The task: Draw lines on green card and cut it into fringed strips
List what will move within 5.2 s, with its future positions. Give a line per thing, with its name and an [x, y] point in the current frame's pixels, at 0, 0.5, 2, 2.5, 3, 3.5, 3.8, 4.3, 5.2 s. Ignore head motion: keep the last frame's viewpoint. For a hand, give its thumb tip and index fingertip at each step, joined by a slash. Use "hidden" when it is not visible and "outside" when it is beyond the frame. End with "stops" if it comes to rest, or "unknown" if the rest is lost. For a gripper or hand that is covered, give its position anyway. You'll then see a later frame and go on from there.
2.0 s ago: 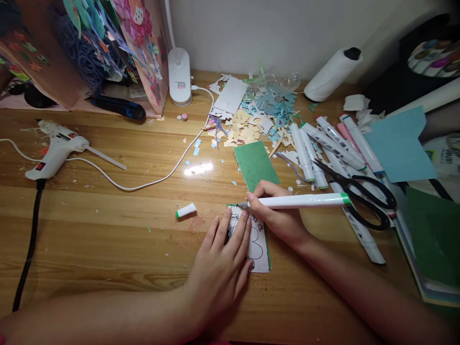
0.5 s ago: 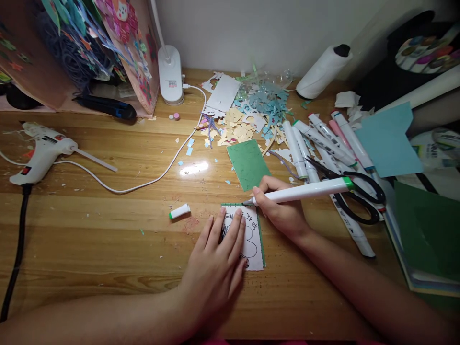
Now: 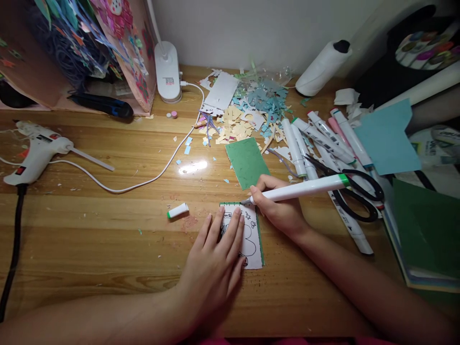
white marker with green end: [297, 191] [301, 189] [311, 184] [317, 185] [274, 237] [336, 218] [356, 222] [371, 228] [268, 242]
white card with doodles: [241, 237] [241, 237] [241, 237] [241, 237] [250, 251] [289, 204] [306, 217] [316, 215] [244, 245]
small green card: [247, 163] [247, 163] [247, 163] [247, 163] [247, 163] [247, 163] [252, 164] [265, 170] [243, 207]
right hand: [250, 187]/[263, 202] [253, 188]/[267, 201] [266, 187]/[281, 199] [270, 181]/[280, 197] [258, 238]/[260, 217] [305, 203]/[326, 197] [321, 200]/[338, 195] [333, 202]/[351, 198] [249, 230]/[265, 223]

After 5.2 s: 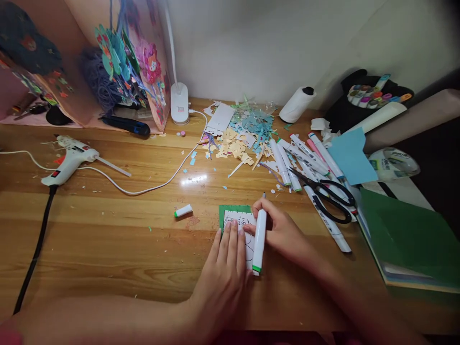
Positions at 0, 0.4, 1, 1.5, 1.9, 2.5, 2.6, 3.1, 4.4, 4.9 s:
white marker with green end: [260, 238] [259, 238] [259, 239] [259, 239] [277, 234] [280, 219] [280, 220] [278, 220] [291, 216] [288, 216]
small green card: [239, 209] [239, 210] [260, 243] stops
right hand: [245, 228]/[258, 221] [249, 223]/[256, 222] [248, 222]/[255, 223] [248, 222]/[255, 223] [255, 214]/[269, 217] [241, 217]/[244, 214] [241, 218]/[245, 215] [240, 218]/[243, 216] [248, 213]/[255, 215] [248, 215]/[254, 216]

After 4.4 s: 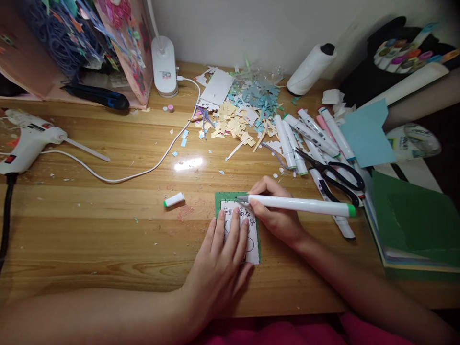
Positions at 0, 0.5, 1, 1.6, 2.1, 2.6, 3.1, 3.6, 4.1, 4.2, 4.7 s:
white marker with green end: [298, 204] [293, 204] [300, 198] [308, 194] [305, 196] [308, 191] [314, 185] [311, 185] [312, 198] [307, 203] [268, 224]
white card with doodles: [240, 232] [240, 232] [240, 232] [240, 232] [240, 232] [240, 232] [240, 232] [240, 232] [240, 237] [243, 241] [245, 244]
small green card: [258, 236] [258, 236] [258, 236] [258, 236] [258, 236] [258, 236] [258, 236] [258, 236] [250, 203] [241, 204] [241, 204]
left hand: [253, 261]/[248, 221] [253, 260]/[248, 221] [252, 260]/[249, 222] [253, 258]/[249, 221] [252, 258]/[249, 221] [253, 259]/[248, 221] [253, 258]/[249, 221] [253, 260]/[249, 222] [262, 273]/[248, 226] [262, 274]/[249, 229] [239, 231]/[236, 219]
right hand: [247, 201]/[255, 203] [246, 202]/[254, 204] [253, 199]/[261, 202] [257, 197]/[265, 201] [257, 199]/[265, 202] [262, 196]/[270, 201] [266, 193]/[276, 198] [267, 194]/[278, 199] [272, 175]/[268, 171] [274, 174]/[268, 171] [252, 239]/[252, 207]

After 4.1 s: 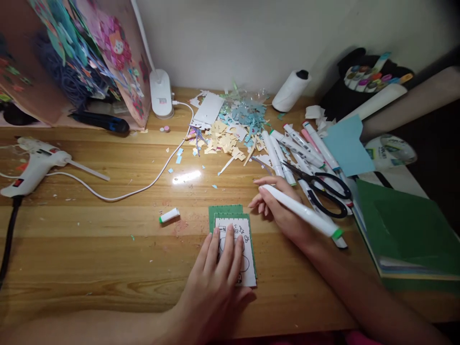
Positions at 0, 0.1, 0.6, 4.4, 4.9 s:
white marker with green end: [298, 210] [293, 215] [260, 237] hidden hidden
white card with doodles: [234, 251] [237, 255] [239, 258] [234, 204] [229, 208]
white and green marker cap: [169, 216] [169, 216] [169, 216] [196, 181] [206, 177]
left hand: [257, 288]/[242, 239] [256, 289]/[242, 242] [231, 245]/[229, 232] [196, 186]/[200, 189] [211, 198]/[212, 208]
right hand: [261, 189]/[257, 185] [262, 188]/[257, 185] [246, 253]/[244, 220] unknown

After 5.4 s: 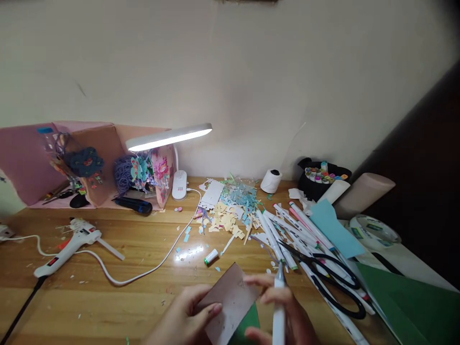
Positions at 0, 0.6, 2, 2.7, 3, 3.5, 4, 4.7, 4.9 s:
white marker with green end: hidden outside outside [264, 318] [254, 309] [244, 285] [241, 295] [287, 235] [265, 323]
white card with doodles: [229, 305] [216, 323] outside outside outside outside outside outside outside
small green card: hidden hidden [221, 299] [221, 299] [221, 299] [221, 299] [221, 299] [221, 299] outside
small green card: [247, 328] [247, 328] outside outside outside outside outside [258, 247] [257, 248]
left hand: [227, 310]/[227, 313] [214, 281]/[210, 288] [224, 327]/[218, 306] outside/[226, 312] outside/[224, 304] outside/[228, 312] outside/[225, 312] outside/[221, 322] outside/[221, 320]

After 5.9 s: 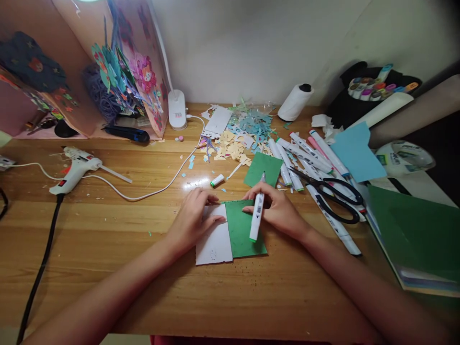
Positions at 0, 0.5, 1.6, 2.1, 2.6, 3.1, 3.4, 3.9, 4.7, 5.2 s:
white card with doodles: [213, 234] [214, 233] [213, 235] [214, 233] [218, 223] [216, 231] stops
left hand: [222, 215]/[218, 205] [232, 248]/[224, 209] [221, 260]/[222, 214] [218, 253]/[224, 216] [209, 231]/[225, 213] [214, 245]/[227, 226] [213, 244]/[228, 225] [227, 258]/[229, 226] [227, 255]/[226, 218] [229, 264]/[225, 218]

